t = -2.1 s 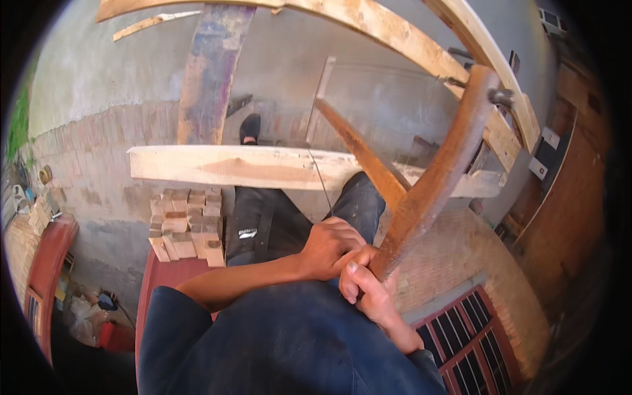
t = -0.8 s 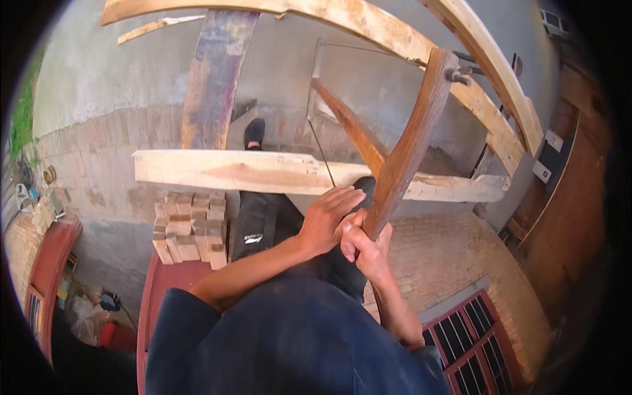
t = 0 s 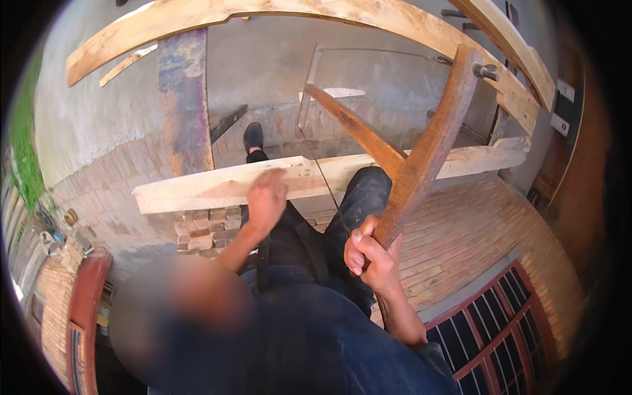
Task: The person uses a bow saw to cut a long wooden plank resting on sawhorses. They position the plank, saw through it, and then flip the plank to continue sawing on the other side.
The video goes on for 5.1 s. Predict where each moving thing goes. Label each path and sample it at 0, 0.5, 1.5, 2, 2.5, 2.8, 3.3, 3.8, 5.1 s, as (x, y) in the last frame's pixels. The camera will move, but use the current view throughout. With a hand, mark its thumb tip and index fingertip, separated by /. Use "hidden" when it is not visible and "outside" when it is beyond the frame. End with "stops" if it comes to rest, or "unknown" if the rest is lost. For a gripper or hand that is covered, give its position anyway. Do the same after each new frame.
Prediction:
wooden frame bow saw: (367, 138) (384, 133) (367, 143) (365, 150) (377, 159) (378, 158) (382, 163) (379, 163) (364, 154)
left hand: (281, 184)/(282, 173) (301, 161)/(301, 166) (331, 205)/(339, 211) (330, 208)/(325, 223) (338, 219)/(329, 229) (336, 216)/(327, 226) (336, 220)/(327, 230) (339, 221)/(328, 231) (329, 203)/(320, 214)
right hand: (355, 231)/(365, 246) (379, 216)/(385, 226) (346, 242)/(352, 253) (342, 244)/(349, 255) (358, 263)/(365, 273) (356, 256)/(363, 268) (360, 265)/(367, 276) (360, 266)/(366, 277) (340, 238)/(348, 248)

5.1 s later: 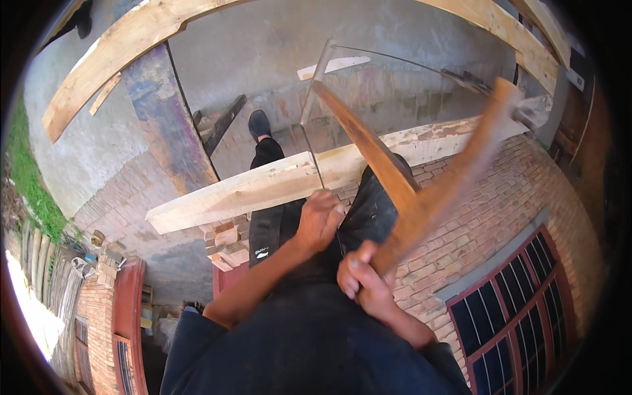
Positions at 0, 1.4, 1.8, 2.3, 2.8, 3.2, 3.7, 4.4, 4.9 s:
wooden frame bow saw: (373, 151) (369, 147) (376, 157) (369, 146) (359, 141) (367, 148) (359, 142) (376, 163) (363, 104)
left hand: (341, 208)/(333, 218) (339, 203)/(332, 216) (345, 217)/(337, 228) (339, 207)/(333, 215) (337, 202)/(331, 213) (341, 208)/(336, 216) (337, 200)/(333, 210) (348, 229)/(342, 238) (303, 164)/(301, 157)
right hand: (351, 259)/(360, 267) (343, 248)/(355, 260) (353, 270)/(362, 283) (343, 252)/(355, 264) (336, 246)/(350, 260) (347, 254)/(359, 267) (337, 242)/(351, 257) (352, 297)/(366, 304) (357, 194)/(372, 209)

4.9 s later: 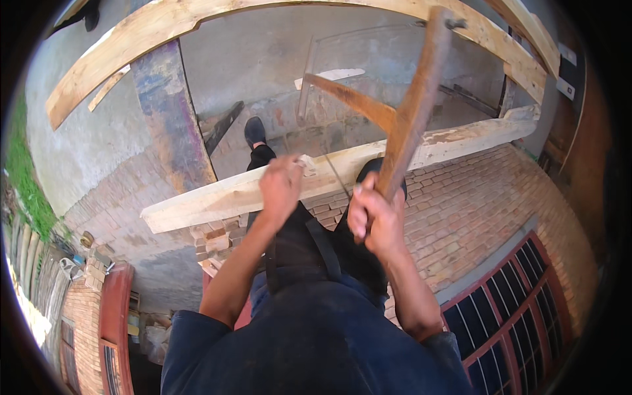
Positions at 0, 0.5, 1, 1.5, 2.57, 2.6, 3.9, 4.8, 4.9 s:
wooden frame bow saw: (363, 104) (326, 53) (317, 51) (322, 50) (329, 96) (342, 100) (418, 239) (362, 223) (371, 222)
long pale wooden plank: (342, 168) (339, 170) (339, 170) (339, 165) (388, 154) (393, 154) (397, 130) (409, 134) (412, 134)
left hand: (301, 165)/(298, 158) (304, 158)/(303, 163) (306, 158)/(308, 156) (318, 168)/(311, 164) (282, 153)/(283, 151) (283, 153)/(284, 150) (312, 156)/(303, 122) (324, 170)/(324, 145) (325, 167)/(322, 139)
right hand: (357, 187)/(370, 202) (336, 103)/(343, 109) (341, 88)/(346, 91) (348, 90)/(353, 94) (351, 139)/(353, 127) (359, 146)/(361, 133) (395, 261)/(391, 266) (353, 251)/(357, 255) (359, 243)/(359, 245)

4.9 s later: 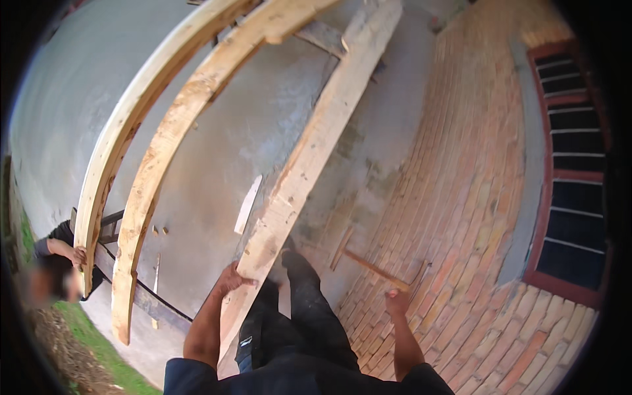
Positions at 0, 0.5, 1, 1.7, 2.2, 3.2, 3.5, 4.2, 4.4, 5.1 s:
long pale wooden plank: (291, 193) (306, 185) (316, 169) (275, 185) (277, 236) (236, 277) (236, 279) (236, 281) (238, 281) (244, 272)
left hand: (258, 284)/(250, 265) (268, 285)/(254, 265) (278, 277)/(261, 259) (252, 274)/(230, 261) (266, 272)/(253, 263) (221, 331)/(214, 331) (216, 319)/(215, 318) (216, 316)/(215, 314) (218, 316)/(218, 315) (232, 313)/(222, 306)
right hand: (385, 293)/(392, 293) (352, 216)/(357, 215) (310, 127)/(315, 122) (284, 117)/(303, 109) (323, 107)/(321, 102) (250, 224)/(255, 220) (250, 221)/(255, 219) (249, 220)/(253, 219) (248, 220)/(251, 219) (274, 252)/(266, 245)

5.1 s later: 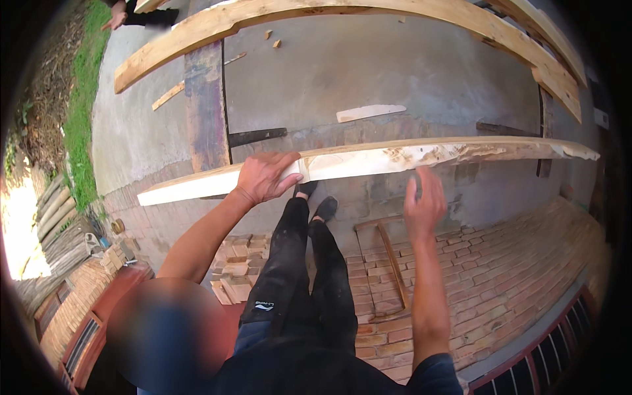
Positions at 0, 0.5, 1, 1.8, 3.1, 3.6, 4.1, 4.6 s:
wooden frame bow saw: (393, 265) (393, 265) (393, 267) (391, 237) (378, 207) (405, 265) (398, 240) (483, 334)
long pale wooden plank: (370, 159) (382, 156) (392, 154) (339, 160) (329, 158) (334, 155) (354, 160) (393, 156)
left hand: (300, 176)/(296, 157) (291, 162)/(294, 152) (292, 160)/(296, 151) (294, 174)/(295, 163) (301, 182)/(292, 169) (302, 177)/(292, 164) (293, 168)/(293, 160) (297, 157)/(294, 156)
right hand: (415, 180)/(420, 168) (390, 310)/(394, 318) (393, 309)/(386, 313) (384, 266)/(375, 271) (396, 285)/(388, 289) (394, 277)/(386, 282) (396, 277)/(391, 283) outside/(384, 393)

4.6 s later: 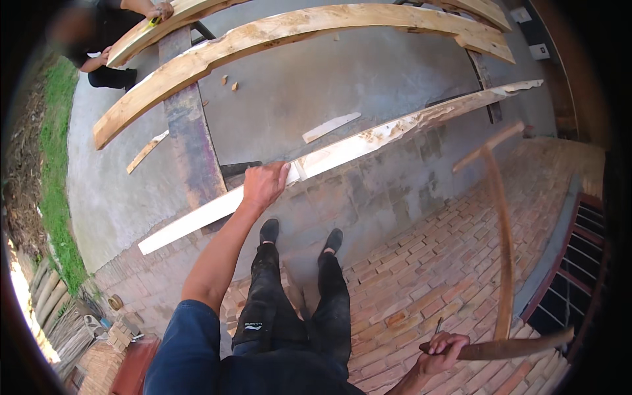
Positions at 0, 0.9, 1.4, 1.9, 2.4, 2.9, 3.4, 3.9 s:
wooden frame bow saw: (504, 237) (371, 173) (355, 173) (349, 183) (352, 194) (357, 188) (352, 182) (348, 182)
long pale wooden plank: (365, 141) (359, 125) (346, 128) stops
left hand: (287, 166)/(283, 169) (281, 163)/(265, 147) (277, 142)/(272, 140) (278, 137)/(274, 136) stops
right hand: (465, 341)/(450, 344) (387, 298)/(375, 292) (363, 284)/(353, 280) (349, 288)/(341, 284) (354, 305)/(345, 298) (352, 296)/(345, 292) (343, 280)/(335, 278) (341, 279)/(335, 277)

